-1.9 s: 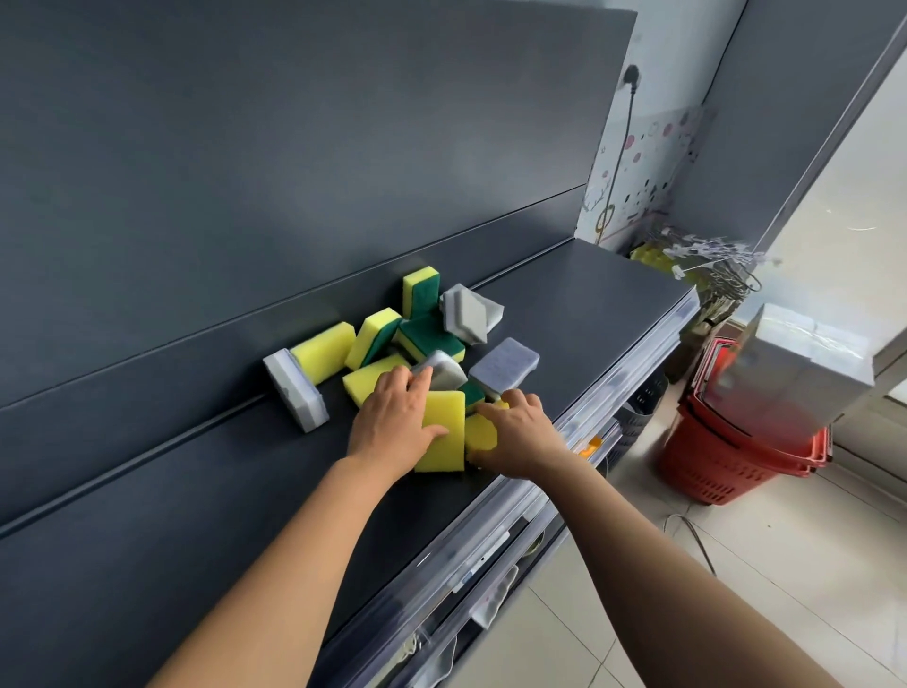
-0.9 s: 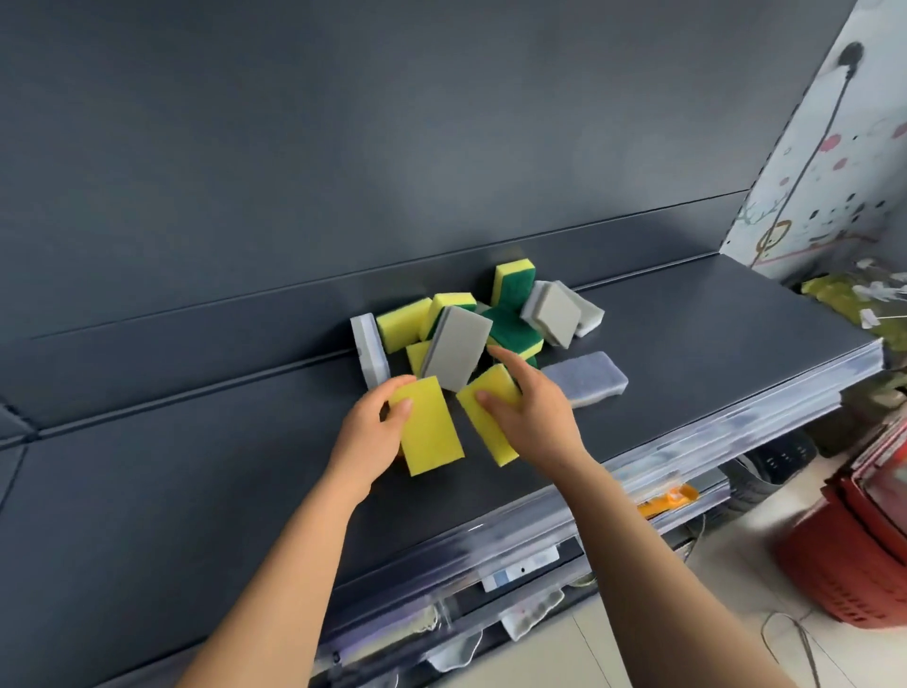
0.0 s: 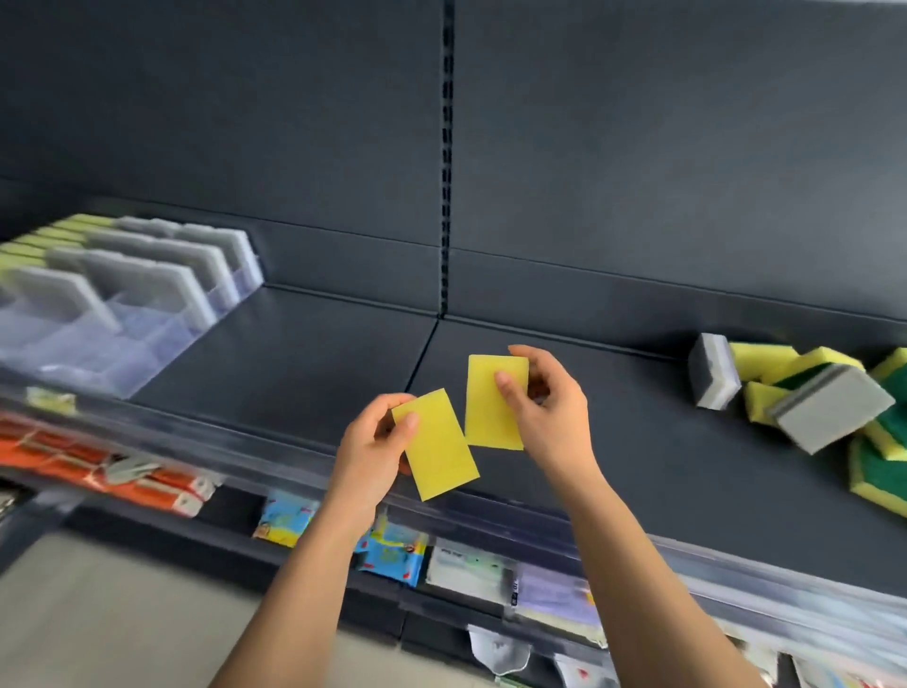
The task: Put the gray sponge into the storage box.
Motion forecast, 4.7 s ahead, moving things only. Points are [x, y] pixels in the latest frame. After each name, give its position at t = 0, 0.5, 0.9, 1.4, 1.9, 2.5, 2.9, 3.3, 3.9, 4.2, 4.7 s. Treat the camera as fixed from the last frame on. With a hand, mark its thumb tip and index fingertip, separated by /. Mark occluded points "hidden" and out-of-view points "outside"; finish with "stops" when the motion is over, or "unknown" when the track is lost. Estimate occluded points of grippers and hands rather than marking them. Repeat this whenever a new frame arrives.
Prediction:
yellow sponge with green pad: [435, 444] [125, 461] outside outside outside outside outside outside outside stops
yellow sponge with green pad: [496, 401] [195, 406] [66, 380] outside outside outside [5, 287] stops
left hand: [413, 414]/[421, 405] [112, 433]/[108, 419] outside outside outside outside outside outside outside outside [73, 375]/[91, 351]
right hand: [502, 373]/[507, 352] [194, 375]/[201, 359] [60, 353]/[65, 335] outside outside outside [7, 289]/[19, 267] [14, 304]/[21, 276] outside/[10, 262] [29, 301]/[46, 271] [110, 404]/[143, 372]

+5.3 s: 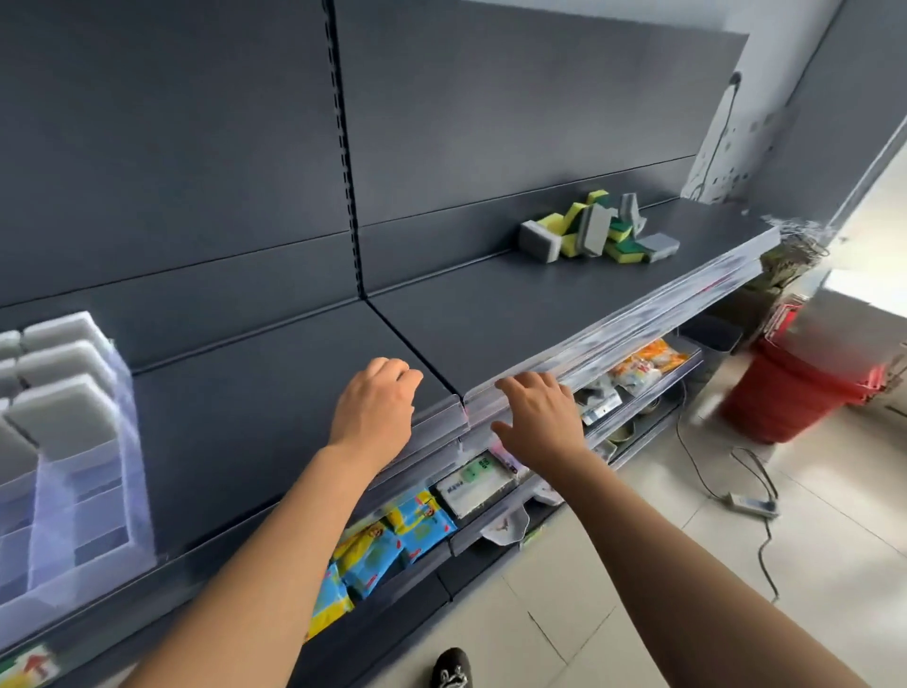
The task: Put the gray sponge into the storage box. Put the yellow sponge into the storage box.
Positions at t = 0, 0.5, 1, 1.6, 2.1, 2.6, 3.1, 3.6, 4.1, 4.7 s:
yellow sponge with green pad: [574, 216] [574, 216] [574, 216] [574, 216] [565, 213] [545, 213] [512, 250] [444, 331] [339, 474] [18, 680]
yellow sponge with green pad: [619, 230] [619, 230] [619, 230] [619, 230] [614, 212] [593, 188] [551, 215] [484, 276] [362, 387] [37, 547]
left hand: [401, 408]/[408, 384] [500, 305]/[505, 286] [552, 253]/[551, 237] [567, 217]/[580, 197] [569, 214]/[573, 191] [538, 221]/[553, 201] [508, 249]/[508, 233] [423, 331]/[415, 305] [288, 481]/[287, 455] outside
right hand: [489, 417]/[496, 381] [554, 326]/[564, 302] [590, 271]/[594, 253] [615, 242]/[618, 221] [617, 217]/[616, 208] [597, 190]/[601, 178] [551, 209]/[548, 198] [476, 260]/[473, 251] [345, 363]/[336, 351] [10, 523]/outside

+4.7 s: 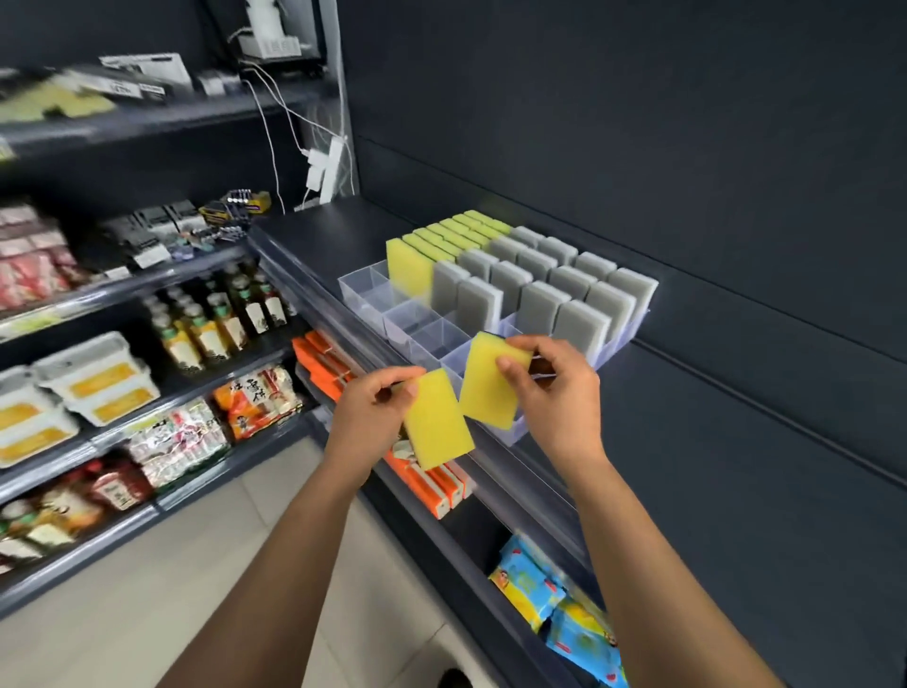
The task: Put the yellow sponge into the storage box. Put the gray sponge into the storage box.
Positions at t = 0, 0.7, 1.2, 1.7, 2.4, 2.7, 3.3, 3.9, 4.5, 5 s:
yellow sponge with green pad: [435, 418] [379, 302] [385, 266] [397, 263] [404, 265] [404, 264] [405, 289] [393, 268] [393, 268] hidden
yellow sponge with green pad: [495, 380] [411, 261] [397, 250] [397, 259] [398, 278] [398, 278] [397, 277] [399, 278] [399, 278] hidden
left hand: [415, 384]/[428, 369] [359, 264]/[371, 252] [364, 232]/[374, 221] [376, 227]/[387, 220] [382, 230]/[393, 228] [379, 230]/[389, 229] [381, 261]/[390, 260] [395, 265]/[417, 244] [496, 447]/[535, 437] outside
right hand: [502, 359]/[507, 343] [416, 250]/[424, 236] [407, 243]/[414, 231] [409, 258]/[414, 246] [410, 290]/[410, 276] [411, 291]/[410, 282] [410, 293]/[411, 280] [422, 321]/[441, 294] [554, 547]/[607, 521] outside

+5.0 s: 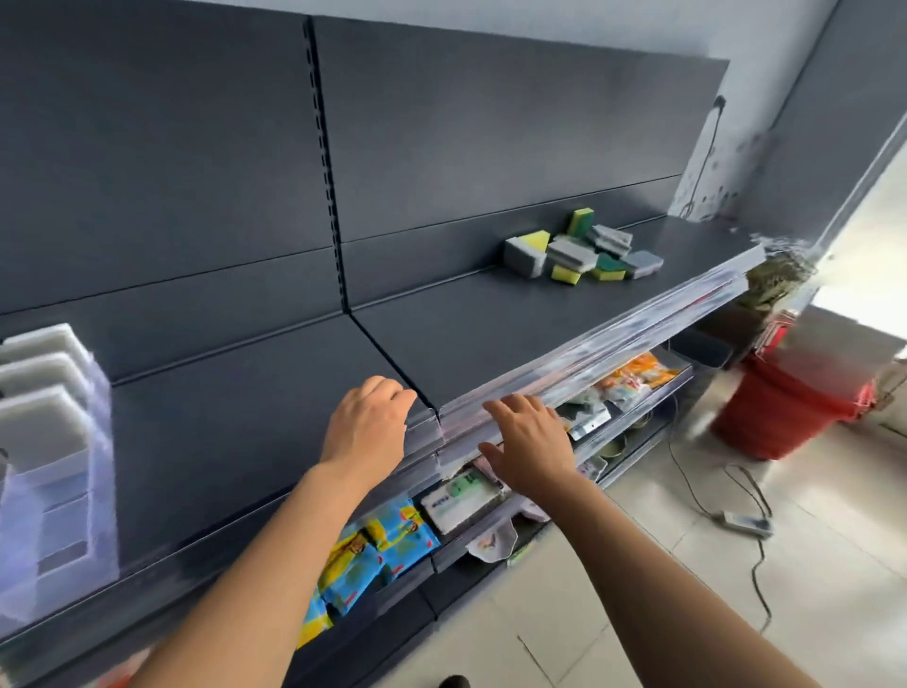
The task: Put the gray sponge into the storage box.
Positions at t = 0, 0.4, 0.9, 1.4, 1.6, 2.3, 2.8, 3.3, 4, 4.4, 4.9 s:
gray sponge: [523, 257] [523, 257] [523, 257] [524, 247] [521, 257] [509, 275] [504, 293] [491, 330] [378, 398] [243, 480] outside
gray sponge: [571, 254] [571, 254] [571, 254] [567, 250] [562, 252] [551, 264] [534, 265] [516, 285] [401, 327] [276, 390] [79, 411]
left hand: [391, 429]/[405, 404] [481, 329]/[488, 309] [530, 276]/[531, 262] [551, 247]/[535, 240] [539, 255]/[528, 254] [517, 271]/[507, 251] [510, 258]/[505, 262] [486, 302]/[486, 292] [362, 376]/[360, 364] [200, 460]/[199, 440] outside
right hand: [473, 437]/[482, 393] [537, 349]/[544, 322] [569, 291]/[574, 273] [569, 250]/[576, 238] [563, 249]/[570, 242] [548, 249]/[551, 238] [535, 245]/[537, 237] [518, 263]/[514, 250] [404, 299]/[394, 285] [275, 354]/[265, 338] [86, 382]/[85, 357]

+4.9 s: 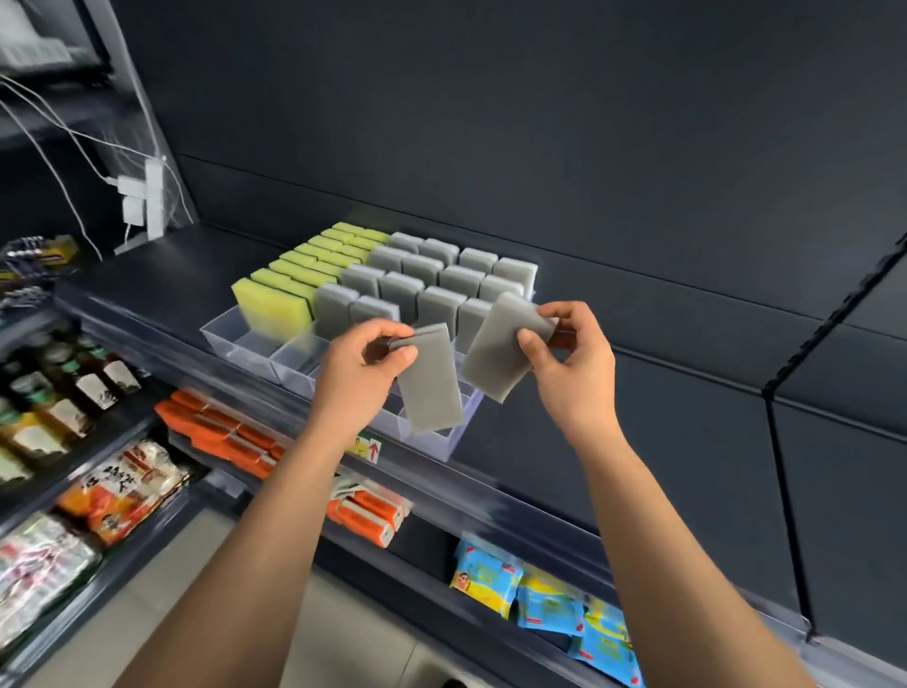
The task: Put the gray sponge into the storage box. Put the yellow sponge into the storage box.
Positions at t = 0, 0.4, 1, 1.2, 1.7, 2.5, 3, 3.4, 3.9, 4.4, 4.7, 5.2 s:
gray sponge: [428, 377] [404, 338] [404, 327] [405, 325] [416, 333] [418, 343] [408, 338] stops
gray sponge: [506, 346] [468, 327] [452, 361] [450, 360] [450, 360] [451, 356] [461, 355] stops
left hand: [411, 350]/[416, 331] [395, 320]/[398, 305] [398, 310]/[407, 299] [400, 305]/[410, 297] [404, 319]/[413, 310] [407, 340]/[408, 333] [491, 418]/[516, 393] [678, 569]/[720, 562] outside outside outside outside
right hand: [525, 332]/[538, 314] [488, 323]/[496, 308] [475, 364]/[470, 347] [475, 364]/[474, 350] [474, 367]/[469, 338] [461, 375]/[476, 337] [571, 451]/[612, 409] outside outside outside outside outside

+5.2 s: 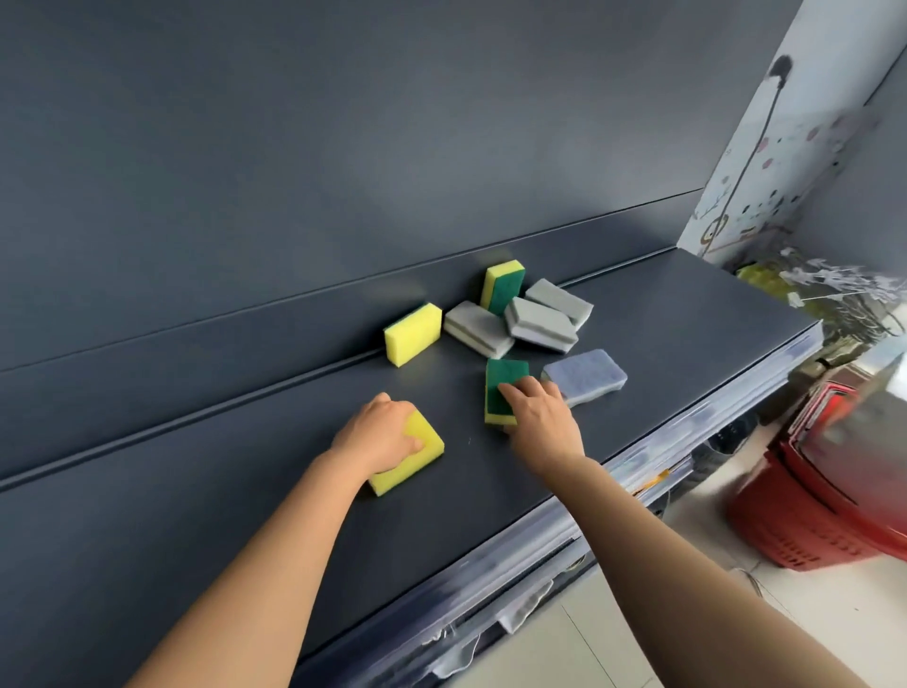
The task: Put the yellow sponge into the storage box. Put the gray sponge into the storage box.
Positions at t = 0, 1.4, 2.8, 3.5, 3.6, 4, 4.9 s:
yellow sponge with green pad: [405, 452] outside hidden hidden hidden hidden hidden
yellow sponge with green pad: [505, 392] outside hidden hidden hidden hidden hidden
left hand: [420, 437]/[411, 408] outside unknown
right hand: [521, 419]/[505, 382] outside unknown

